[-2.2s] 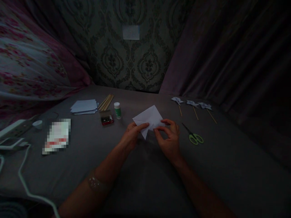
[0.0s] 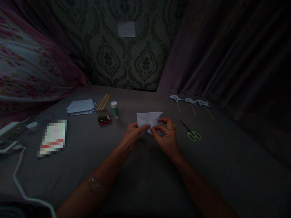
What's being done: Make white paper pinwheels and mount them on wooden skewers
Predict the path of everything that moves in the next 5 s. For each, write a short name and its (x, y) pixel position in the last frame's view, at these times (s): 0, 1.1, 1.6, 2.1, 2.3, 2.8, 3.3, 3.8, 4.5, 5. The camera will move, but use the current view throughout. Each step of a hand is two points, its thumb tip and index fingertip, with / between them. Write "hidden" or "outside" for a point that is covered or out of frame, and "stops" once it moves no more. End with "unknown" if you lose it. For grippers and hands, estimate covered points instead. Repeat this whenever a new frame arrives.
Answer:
left hand: (152, 126)/(151, 124) (143, 125)/(141, 122) (143, 124)/(142, 123) (145, 124)/(144, 123) (146, 124)/(146, 122) (147, 125)/(147, 124) (148, 125)/(148, 125) (148, 126)/(148, 125) (149, 126)/(148, 126) (146, 124)/(145, 122)
right hand: (152, 128)/(152, 131) (155, 133)/(153, 132) (153, 129)/(153, 129) (153, 125)/(153, 126) (152, 125)/(151, 126) (151, 123)/(152, 125) (151, 124)/(152, 125) (151, 124)/(152, 126) (151, 125)/(152, 127) (169, 107)/(167, 110)

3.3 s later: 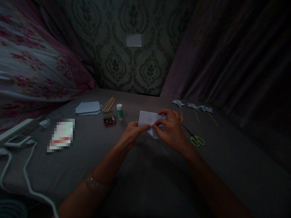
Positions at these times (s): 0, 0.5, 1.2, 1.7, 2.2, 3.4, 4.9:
white paper pinwheel: (150, 123) (150, 123) (150, 123) (150, 123) (156, 131) (153, 134) (149, 121)
left hand: (151, 126)/(151, 126) (151, 127)/(151, 127) (152, 127)/(151, 127) (150, 126)/(149, 124) (154, 135)/(155, 131) (153, 135)/(153, 135) (152, 125)/(151, 124)
right hand: (154, 125)/(155, 127) (154, 126)/(155, 128) (154, 126)/(155, 129) (172, 110)/(170, 113) (170, 124)/(169, 122) (158, 133)/(156, 134) (151, 124)/(151, 123)

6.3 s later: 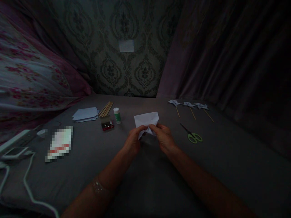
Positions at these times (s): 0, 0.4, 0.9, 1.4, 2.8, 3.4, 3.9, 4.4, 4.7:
right hand: (149, 124)/(148, 123) (148, 125)/(148, 125) (148, 127)/(148, 126) (153, 121)/(152, 121) (155, 118)/(155, 119) (152, 122)/(152, 124) (151, 127)/(148, 127) stops

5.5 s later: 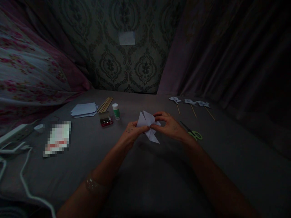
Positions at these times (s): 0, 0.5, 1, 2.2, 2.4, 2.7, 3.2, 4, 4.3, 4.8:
left hand: (150, 128)/(150, 126) (150, 132)/(150, 130) (147, 120)/(148, 123) (148, 126)/(145, 125) (148, 126)/(145, 126) (148, 126)/(146, 124) (147, 125)/(144, 124) (149, 126)/(148, 125) stops
right hand: (151, 126)/(151, 123) (152, 131)/(150, 131) (150, 122)/(149, 120) (149, 121)/(152, 125) (150, 121)/(154, 127) (150, 122)/(153, 127) (152, 123)/(153, 116) (152, 124)/(151, 124) stops

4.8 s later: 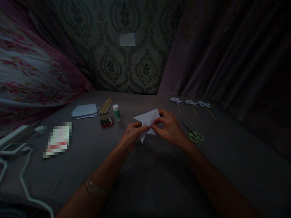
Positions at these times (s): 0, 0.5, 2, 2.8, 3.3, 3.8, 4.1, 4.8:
white paper pinwheel: (148, 124) (148, 123) (149, 125) (152, 131) (151, 132) (148, 127) stops
left hand: (150, 128)/(149, 127) (151, 128)/(148, 129) (149, 128)/(147, 129) (151, 133)/(151, 133) (151, 134)/(149, 135) (149, 129)/(146, 130) stops
right hand: (152, 126)/(153, 127) (152, 125)/(152, 127) (166, 108)/(163, 110) (158, 119)/(159, 120) (157, 122)/(153, 124) (152, 122)/(151, 123) (150, 125)/(148, 127) (150, 126)/(149, 128)

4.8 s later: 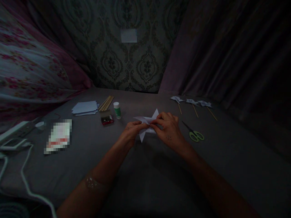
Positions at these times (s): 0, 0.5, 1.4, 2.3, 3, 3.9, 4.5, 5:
white paper pinwheel: (148, 124) (148, 124) (148, 121) (150, 124) (149, 124) (144, 119) (125, 128) (86, 119)
left hand: (149, 126)/(147, 126) (149, 126)/(147, 125) (151, 124)/(149, 125) (150, 125)/(149, 124) (150, 126)/(150, 125) (143, 121)/(144, 120) (126, 129)/(127, 128) (87, 120)/(86, 121)
right hand: (151, 124)/(149, 126) (154, 125)/(148, 125) (156, 129)/(147, 124) (152, 123)/(153, 125) (150, 125)/(152, 127) (144, 119)/(145, 121) (125, 128)/(125, 129) (114, 124)/(115, 124)

